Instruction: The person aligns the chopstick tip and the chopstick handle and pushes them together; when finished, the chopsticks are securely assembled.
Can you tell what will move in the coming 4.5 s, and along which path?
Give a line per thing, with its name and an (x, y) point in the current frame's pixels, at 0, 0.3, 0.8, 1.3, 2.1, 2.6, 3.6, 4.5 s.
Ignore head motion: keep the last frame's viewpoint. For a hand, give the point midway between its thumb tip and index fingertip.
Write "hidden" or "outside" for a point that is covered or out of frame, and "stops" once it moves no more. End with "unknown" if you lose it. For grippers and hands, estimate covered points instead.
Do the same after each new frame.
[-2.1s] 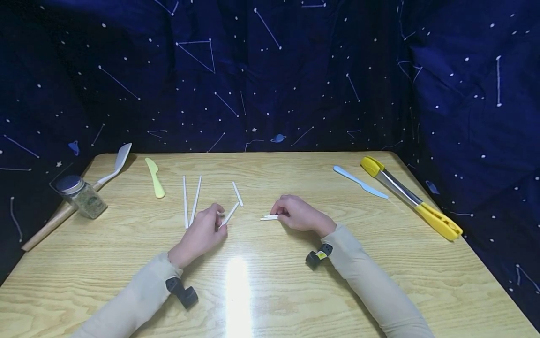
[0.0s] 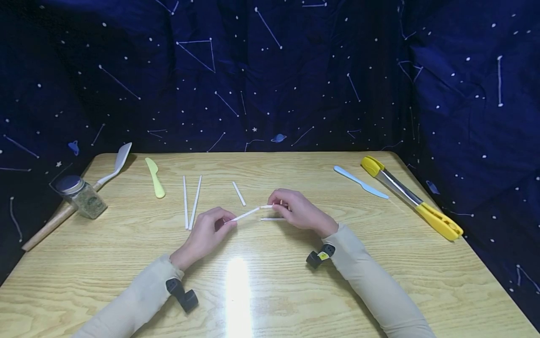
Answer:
white chopstick handle: (245, 215) (244, 216) (245, 218) (244, 219) (241, 217) (244, 216) (247, 230) (239, 245)
white chopstick tip: (269, 207) (268, 208) (268, 211) (268, 211) (265, 210) (265, 211) (264, 218) (257, 213)
left hand: (242, 221) (243, 221) (243, 222) (244, 224) (244, 222) (245, 222) (254, 236) (253, 238)
right hand: (277, 207) (276, 208) (276, 211) (275, 211) (274, 209) (273, 209) (269, 219) (269, 208)

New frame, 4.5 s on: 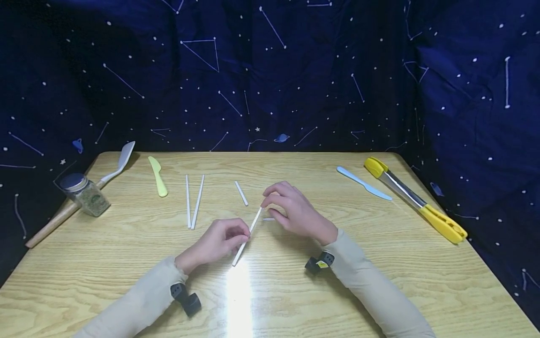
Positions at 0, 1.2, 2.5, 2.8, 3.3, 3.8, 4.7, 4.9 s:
white chopstick handle: (242, 247) (213, 212) (208, 210) (211, 202) stops
white chopstick tip: (259, 213) (218, 176) (210, 183) stops
left hand: (255, 238) (224, 209) (217, 207) (217, 206) (223, 201) (244, 207) (250, 210) (250, 214)
right hand: (272, 208) (283, 212) (284, 218) (285, 219) stops

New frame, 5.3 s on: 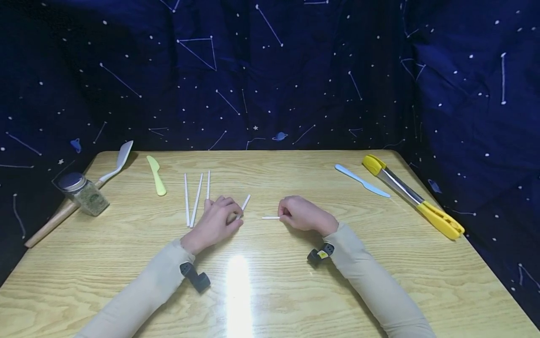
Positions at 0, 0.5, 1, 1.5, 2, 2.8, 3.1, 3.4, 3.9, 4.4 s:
white chopstick handle: (244, 207) (250, 212) (250, 207) (249, 202) (249, 202) (249, 204) (249, 205) (250, 205) (251, 206) (249, 216)
white chopstick tip: (273, 218) (275, 216) (274, 205) (274, 198) (273, 197) (272, 199) (272, 200) (273, 200) (274, 201) (272, 204)
left hand: (249, 218) (245, 211) (246, 209) (246, 206) (246, 205) (246, 207) (247, 208) (247, 209) (249, 210) (256, 218)
right hand: (287, 217) (287, 215) (286, 205) (283, 200) (283, 198) (283, 200) stops

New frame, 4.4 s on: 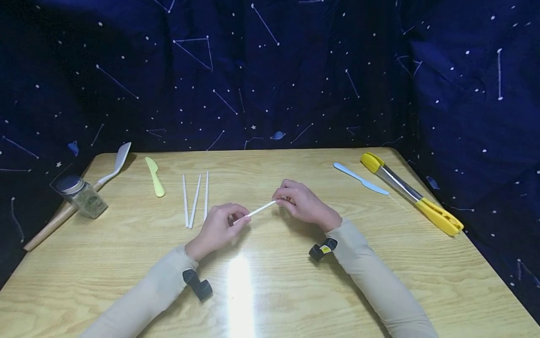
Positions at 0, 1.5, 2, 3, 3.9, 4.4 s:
white chopstick handle: (248, 216) (251, 240) (245, 232) (221, 208) (216, 210) (216, 208)
white chopstick tip: (271, 204) (264, 204) (252, 193) (219, 174) (218, 183) (218, 182)
left hand: (255, 218) (265, 222) (256, 215) (228, 197) stops
right hand: (280, 202) (268, 206) (270, 198) (276, 206) stops

